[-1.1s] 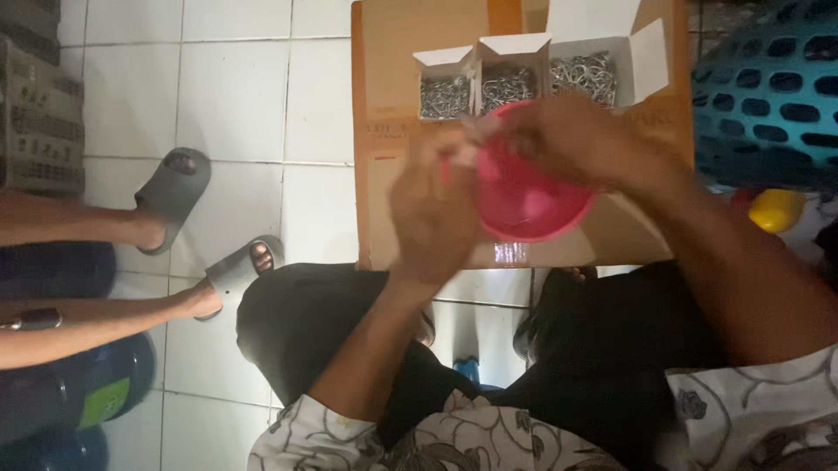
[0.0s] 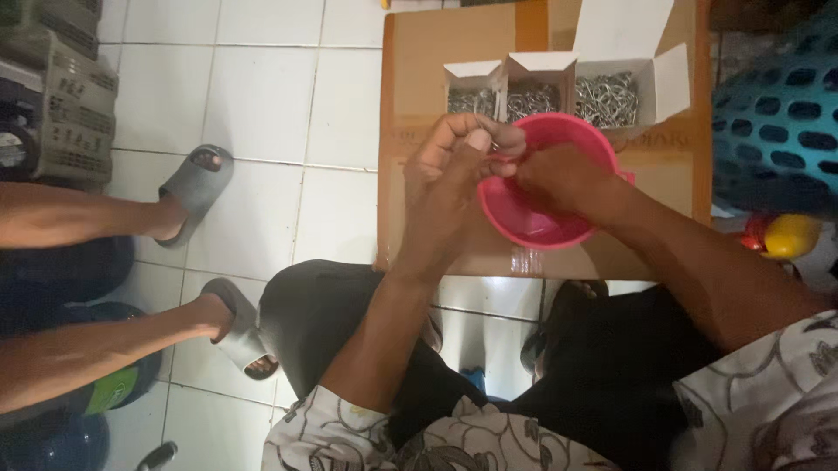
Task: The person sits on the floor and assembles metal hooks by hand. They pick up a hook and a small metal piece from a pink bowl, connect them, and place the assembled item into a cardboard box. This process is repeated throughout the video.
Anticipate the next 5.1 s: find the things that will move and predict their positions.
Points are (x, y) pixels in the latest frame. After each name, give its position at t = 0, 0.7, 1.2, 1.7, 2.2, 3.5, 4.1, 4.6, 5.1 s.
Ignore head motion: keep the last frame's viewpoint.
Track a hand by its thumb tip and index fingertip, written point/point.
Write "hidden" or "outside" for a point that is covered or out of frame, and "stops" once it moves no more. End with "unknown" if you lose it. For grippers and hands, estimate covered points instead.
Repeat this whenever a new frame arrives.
pink plastic bowl: (547, 181) (547, 181) (547, 181) (547, 181) (547, 181) (547, 181) (550, 187) (570, 170) (547, 203)
small metal hook: (499, 148) (516, 149) (512, 135) (509, 125) (517, 141) hidden hidden hidden hidden
left hand: (481, 135)/(495, 125) (509, 142)/(518, 142) (510, 142)/(508, 132) (502, 134)/(504, 117) (511, 148)/(518, 141) (415, 139)/(432, 121) (482, 168)/(475, 191) (473, 181)/(475, 171) (482, 188)/(460, 213)
right hand: (520, 195)/(535, 190) (536, 158)/(535, 139) (543, 154)/(529, 142) (536, 156)/(529, 166) (525, 153)/(553, 168) (538, 95)/(548, 109) (600, 185)/(604, 184) (650, 156)/(668, 157) (593, 222)/(587, 211)

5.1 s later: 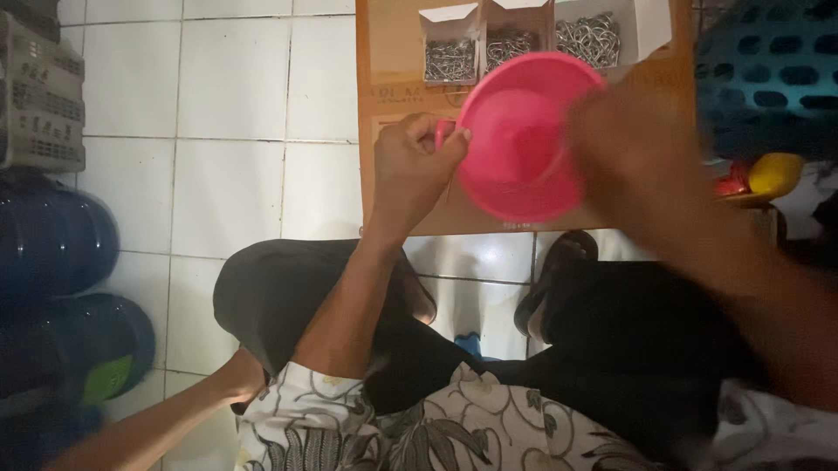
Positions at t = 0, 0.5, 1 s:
pink plastic bowl: (532, 137) (546, 150) (533, 150)
left hand: (466, 131)/(444, 158) (482, 144)/(469, 152) (473, 142)/(460, 163)
right hand: (580, 162)/(573, 152) (511, 206)/(524, 221) (523, 214)/(508, 216)

